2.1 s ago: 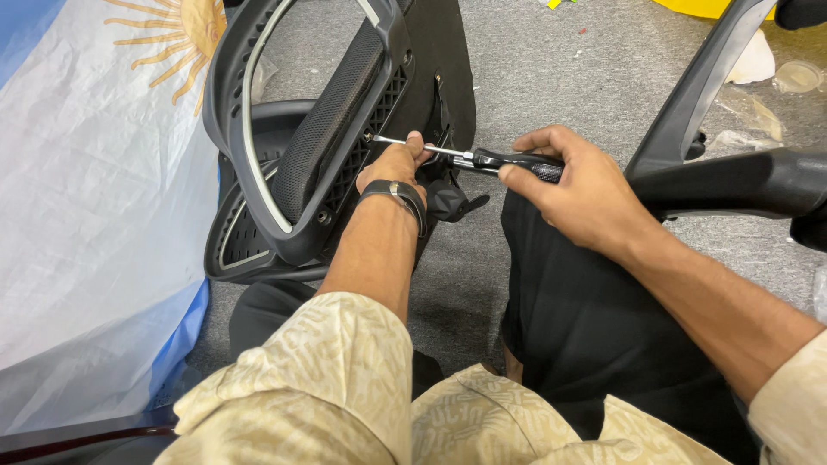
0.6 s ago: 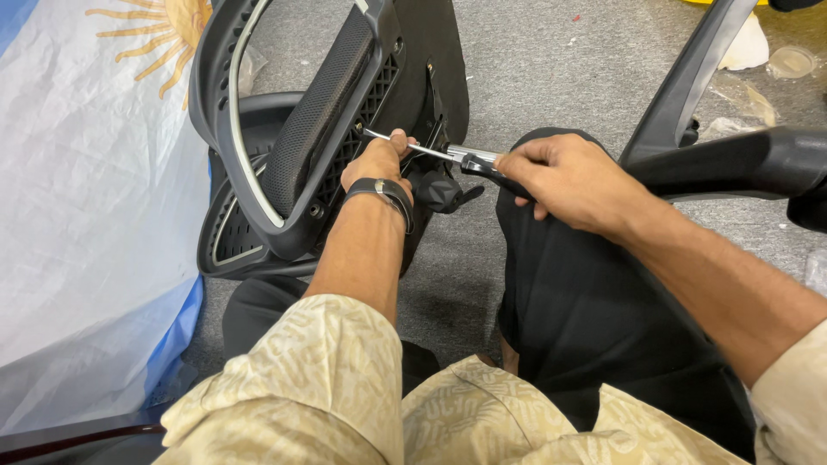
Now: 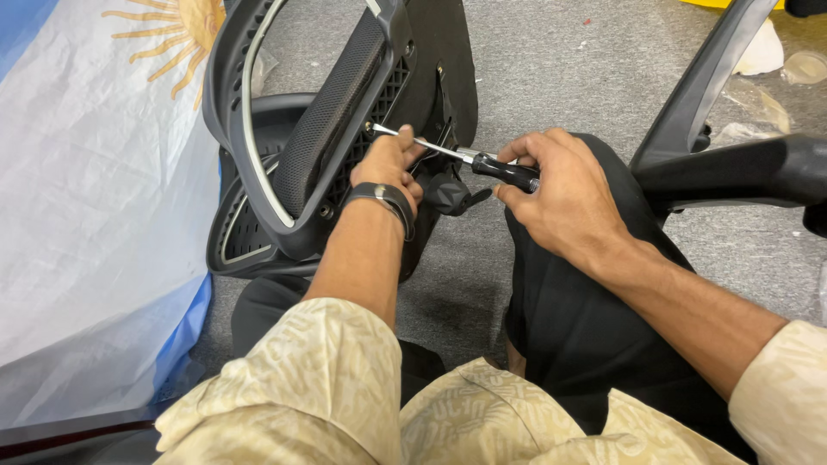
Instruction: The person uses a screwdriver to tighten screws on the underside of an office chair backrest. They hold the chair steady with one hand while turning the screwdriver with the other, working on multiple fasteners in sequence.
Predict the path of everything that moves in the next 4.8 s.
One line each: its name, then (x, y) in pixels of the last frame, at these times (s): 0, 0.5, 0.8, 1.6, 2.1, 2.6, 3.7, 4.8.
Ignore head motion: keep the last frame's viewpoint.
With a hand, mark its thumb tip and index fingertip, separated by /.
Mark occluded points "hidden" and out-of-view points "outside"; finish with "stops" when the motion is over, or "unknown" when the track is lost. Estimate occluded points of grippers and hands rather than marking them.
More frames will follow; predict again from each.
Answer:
black-handled screwdriver: (470, 160) (457, 169) (454, 169) (464, 161) (461, 162) (469, 160) (458, 177) (457, 173)
left hand: (407, 129)/(412, 137) (405, 138)/(403, 147) (406, 138)/(410, 144) (398, 138)/(390, 141) (397, 141)/(401, 141) (402, 129)/(397, 138) (391, 131)/(378, 123) (384, 135)/(375, 130)
right hand: (498, 194)/(505, 162) (486, 168)/(506, 160) (487, 178)/(483, 206) (490, 168)/(503, 154) (501, 159)/(498, 187) (493, 193)/(503, 163) (465, 209)/(475, 177) (498, 167)/(482, 206)

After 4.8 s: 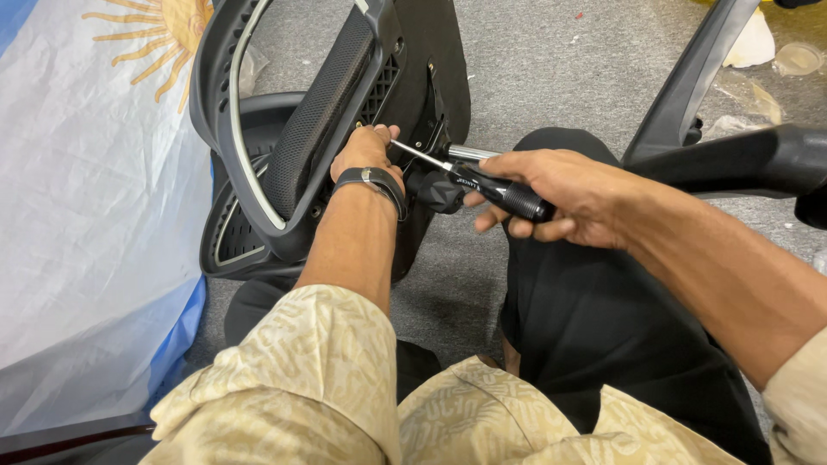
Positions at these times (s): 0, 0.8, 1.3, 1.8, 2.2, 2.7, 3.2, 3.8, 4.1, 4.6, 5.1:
black-handled screwdriver: (451, 169) (450, 170) (459, 160) (450, 175) (461, 152) (448, 170) (457, 151) (447, 170) (452, 165) (447, 173) (447, 178)
right hand: (492, 162)/(477, 201) (491, 161)/(479, 204) (487, 193)/(488, 162) (473, 177)/(468, 202) (490, 177)/(490, 150) (488, 167)/(470, 194) (483, 178)/(485, 147) (487, 172)/(470, 198) (475, 197)/(475, 166) (480, 181)/(473, 203) (470, 201)/(469, 192)

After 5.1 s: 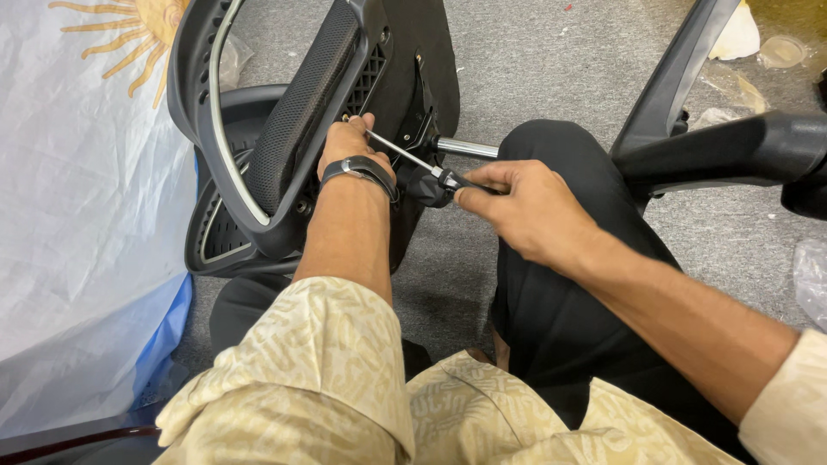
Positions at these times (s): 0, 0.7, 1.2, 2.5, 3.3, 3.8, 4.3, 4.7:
black-handled screwdriver: (438, 173) (444, 165) (448, 164) (453, 168) (472, 138) (395, 146) (386, 153) (401, 136)
small metal screw: (345, 119) hidden hidden hidden (364, 140) (368, 163) (371, 188) (374, 208)
left hand: (353, 120)/(359, 120) (346, 127)/(354, 120) (341, 125)/(351, 125) (346, 125)/(352, 137) (371, 150)/(378, 155) (413, 187)/(423, 199) (404, 185)/(421, 175) (362, 201)/(388, 204)
right hand: (461, 197)/(461, 187) (473, 184)/(477, 171) (477, 194)/(483, 167) (484, 194)/(490, 172) (493, 158)/(489, 169) (417, 180)/(422, 195) (407, 184)/(417, 202) (415, 170)/(421, 182)

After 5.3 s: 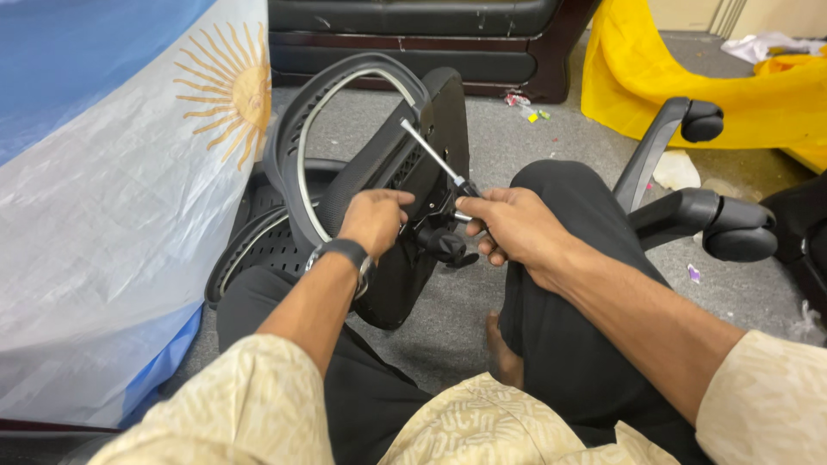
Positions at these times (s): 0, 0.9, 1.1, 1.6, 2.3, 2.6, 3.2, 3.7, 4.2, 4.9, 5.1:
black-handled screwdriver: (459, 181) (506, 167) (497, 194) (454, 211) (459, 190) (520, 184) (521, 173) (498, 207) (498, 217) stops
black office chair: (419, 181) (432, 183) (424, 179) (419, 189) (432, 182) (430, 180) (440, 178) (411, 181) stops
left hand: (391, 206)/(406, 197) (414, 203)/(361, 158) (413, 203)/(356, 147) (402, 202)/(361, 161) (410, 211)/(367, 160) (422, 191)/(374, 141) (431, 179)/(417, 174) (450, 180)/(437, 194) (454, 188)/(443, 201) (466, 186)/(461, 202) (470, 179)/(461, 197)
right hand: (462, 203)/(464, 218) (510, 192)/(524, 190) (504, 217)/(514, 215) (507, 241)/(509, 237) (522, 249)/(527, 249) (528, 209)/(540, 213) (522, 170)/(527, 186) (509, 199)/(493, 222) (510, 214)/(502, 234) (506, 210)/(493, 243) (506, 210)/(497, 241)

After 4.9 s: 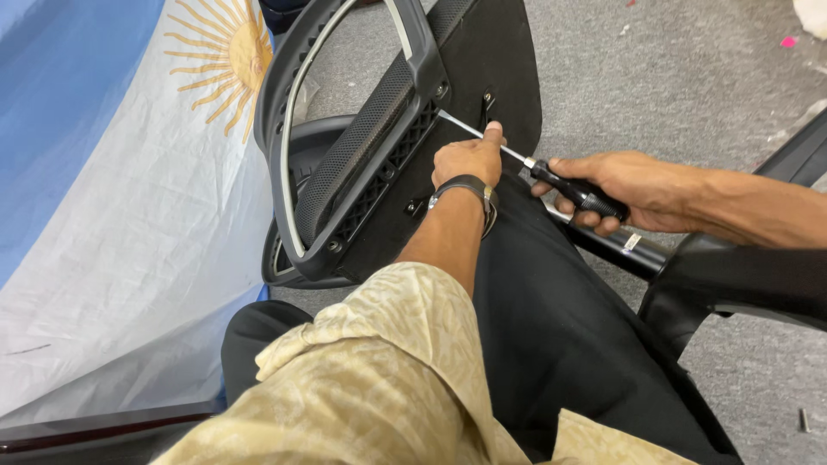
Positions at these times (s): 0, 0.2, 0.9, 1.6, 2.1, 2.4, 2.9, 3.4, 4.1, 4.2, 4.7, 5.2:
black-handled screwdriver: (532, 165) (534, 162) (535, 154) (533, 138) (522, 141) (520, 134) (522, 146) (519, 141) (522, 138) (521, 139) (522, 139) (522, 131)
left hand: (500, 125)/(499, 145) (501, 119)/(496, 141) (500, 109)/(499, 133) (495, 101)/(489, 132) (489, 101)/(489, 124) (481, 101)/(494, 114) (478, 105)/(494, 117) (474, 102)/(493, 109) (482, 102)/(496, 118) (482, 100)/(495, 115) (481, 104)/(495, 118) (486, 98)/(484, 126)
right hand: (550, 156)/(539, 200) (553, 153)/(544, 195) (556, 147)/(542, 187) (551, 143)/(549, 167) (540, 145)/(537, 172) (535, 156)/(546, 146) (545, 145)/(531, 180) (531, 153)/(542, 154) (533, 149)/(535, 168) (532, 150)/(539, 172) (532, 148)/(540, 172) (531, 152)/(543, 139)

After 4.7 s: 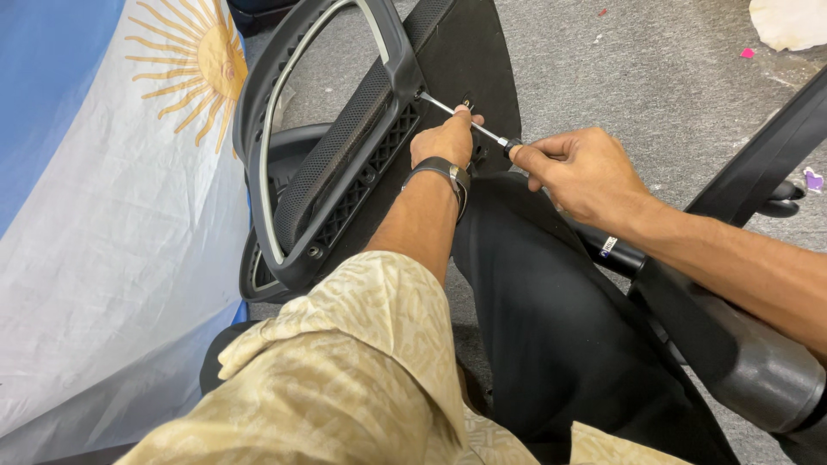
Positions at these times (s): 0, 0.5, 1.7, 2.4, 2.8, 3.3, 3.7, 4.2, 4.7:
black-handled screwdriver: (505, 143) (505, 136) (502, 140) (508, 128) (503, 134) (510, 133) (512, 125) (506, 139) (509, 146)
left hand: (464, 108)/(478, 122) (468, 103)/(467, 130) (417, 131)/(349, 101) (421, 127)/(350, 113) (418, 122)/(351, 101) (418, 122)/(355, 107) (419, 129)/(354, 106) stops
right hand: (515, 153)/(524, 175) (515, 156)/(526, 143) (519, 160)/(524, 158) (521, 139)/(526, 144) (523, 136)/(516, 149) (536, 132)/(522, 166) (528, 143)/(545, 121) (524, 158)/(525, 164) (531, 142)/(518, 173)

